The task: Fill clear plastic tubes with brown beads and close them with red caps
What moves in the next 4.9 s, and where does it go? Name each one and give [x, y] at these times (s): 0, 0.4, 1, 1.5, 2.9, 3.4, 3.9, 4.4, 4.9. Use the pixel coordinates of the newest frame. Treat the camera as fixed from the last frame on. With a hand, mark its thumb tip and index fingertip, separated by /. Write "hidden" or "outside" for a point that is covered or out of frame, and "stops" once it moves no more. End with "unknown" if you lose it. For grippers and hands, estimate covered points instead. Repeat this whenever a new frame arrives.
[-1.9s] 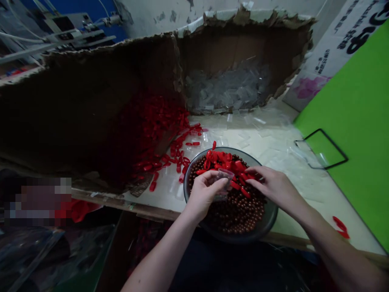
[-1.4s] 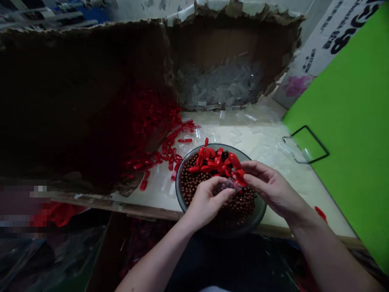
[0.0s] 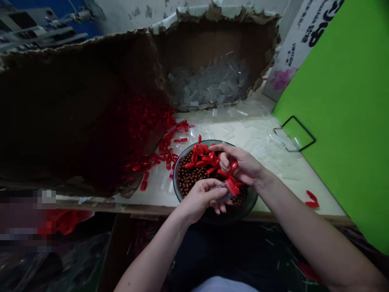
clear plastic tube: [227, 194] [227, 193] [222, 194] [223, 200] hidden [127, 222] [125, 225] hidden hidden
red cap: [233, 187] [232, 186] [229, 184] [231, 191] hidden [137, 207] [136, 205] hidden hidden
clear plastic tube: hidden hidden hidden hidden [206, 186] [221, 181] [220, 185] [216, 182] [210, 178]
right hand: [221, 145]/[210, 150] [233, 151]/[219, 154] [233, 152]/[207, 155] [214, 159]/[192, 167] [208, 188]/[210, 183] [220, 186]/[218, 177] [223, 184]/[219, 185] [207, 186]/[203, 189] [213, 182]/[208, 173]

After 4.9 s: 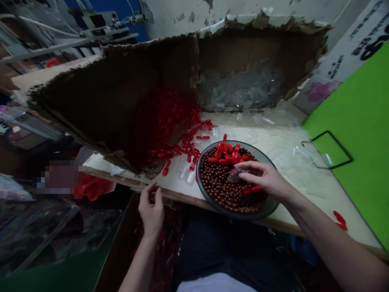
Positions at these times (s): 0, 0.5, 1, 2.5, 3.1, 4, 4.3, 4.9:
clear plastic tube: [236, 174] [238, 175] [232, 173] [239, 183] [243, 167] [242, 166] [240, 168] [245, 177]
left hand: [159, 190]/[155, 183] [238, 183]/[237, 168] [231, 181]/[230, 168] [238, 186]/[239, 177] [240, 169]/[240, 163] [240, 170]/[236, 164] [237, 172]/[234, 166] [244, 181]/[243, 173]
right hand: [239, 176]/[233, 168] [247, 169]/[240, 163] [231, 193]/[226, 191] [249, 178]/[240, 171] [253, 159]/[246, 153] [244, 187]/[238, 184] [235, 196]/[228, 195] [250, 168]/[247, 156]

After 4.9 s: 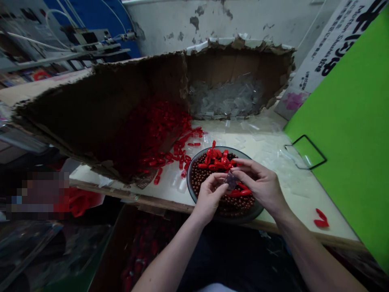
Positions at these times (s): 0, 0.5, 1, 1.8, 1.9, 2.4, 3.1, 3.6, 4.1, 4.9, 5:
clear plastic tube: [230, 181] [220, 174] [216, 176] [224, 179] [225, 181] [221, 181] [221, 182] [229, 187] [236, 195] [241, 193] [236, 188]
red cap: [236, 193] [236, 193] [232, 191] [240, 176] [239, 177] [226, 172] [223, 172] [235, 179] [248, 185] [256, 180] [251, 178]
left hand: [229, 184]/[229, 177] [218, 178]/[217, 169] [215, 176]/[213, 173] [223, 180]/[224, 174] [225, 181]/[227, 175] [222, 179]/[224, 174] [223, 179]/[223, 174] [229, 180]/[230, 180] [240, 184]/[235, 187] [243, 175]/[244, 185] [245, 186]/[248, 182]
right hand: [234, 172]/[232, 161] [245, 191]/[241, 190] [239, 188]/[239, 190] [243, 180]/[237, 176] [243, 182]/[236, 179] [227, 177]/[225, 167] [226, 176]/[223, 176] [224, 152]/[220, 161] [221, 160]/[218, 164] [259, 146]/[240, 152] [289, 154]/[275, 156]

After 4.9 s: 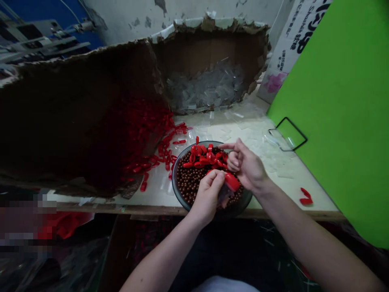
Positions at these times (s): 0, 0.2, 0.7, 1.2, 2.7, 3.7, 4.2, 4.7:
clear plastic tube: [225, 192] [219, 188] [156, 195] hidden hidden hidden hidden hidden
red cap: [232, 182] [227, 180] [164, 186] hidden hidden hidden hidden hidden
left hand: [224, 173]/[228, 183] [227, 184]/[230, 179] [166, 195]/[161, 184] [132, 242]/[123, 240] [194, 183]/[199, 169] [191, 180]/[197, 169] [195, 179]/[198, 168] [215, 184]/[213, 164]
right hand: [238, 139]/[221, 147] [270, 143]/[258, 145] [277, 171]/[274, 168] unknown

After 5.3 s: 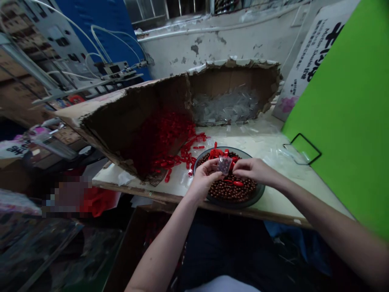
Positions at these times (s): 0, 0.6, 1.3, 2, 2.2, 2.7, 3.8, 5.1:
clear plastic tube: [224, 165] [216, 168] [225, 167] [226, 169] [235, 176] [236, 179] [204, 172] hidden
red cap: [237, 183] [232, 179] [228, 159] [229, 162] [239, 169] [244, 176] [208, 165] hidden
left hand: [225, 173]/[223, 161] [216, 166]/[213, 165] [225, 165]/[224, 164] [227, 165]/[227, 165] [237, 170]/[238, 171] [242, 174]/[243, 181] [199, 163]/[207, 165] [150, 210]/[137, 209]
right hand: [234, 171]/[234, 173] [238, 178]/[238, 179] [239, 167]/[232, 158] [239, 167]/[231, 161] [238, 154]/[227, 153] [232, 151]/[215, 156] [258, 157]/[259, 152] [253, 161]/[252, 155]

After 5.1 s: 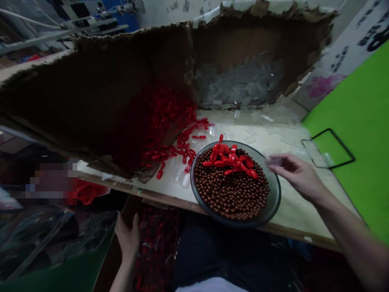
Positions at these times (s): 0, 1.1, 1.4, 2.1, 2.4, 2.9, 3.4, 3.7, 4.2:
clear plastic tube: [273, 161] [248, 185] [246, 184] [236, 181] [236, 190] [230, 184] [231, 176] [228, 176] [222, 177]
left hand: [138, 212]/[124, 208] [177, 174]/[176, 176] [182, 180]/[179, 181] [236, 192]/[236, 176] [240, 195]/[241, 184] [230, 189]/[231, 179] [233, 189]/[230, 170] [230, 187]/[226, 171] [224, 177]/[219, 174]
right hand: [270, 167]/[268, 158] [252, 186]/[250, 188] [229, 189]/[226, 187] [237, 189]/[238, 178] [242, 194]/[238, 182] [239, 189]/[240, 184] [245, 178]/[242, 176] [249, 174]/[246, 169] [255, 171]/[252, 167]

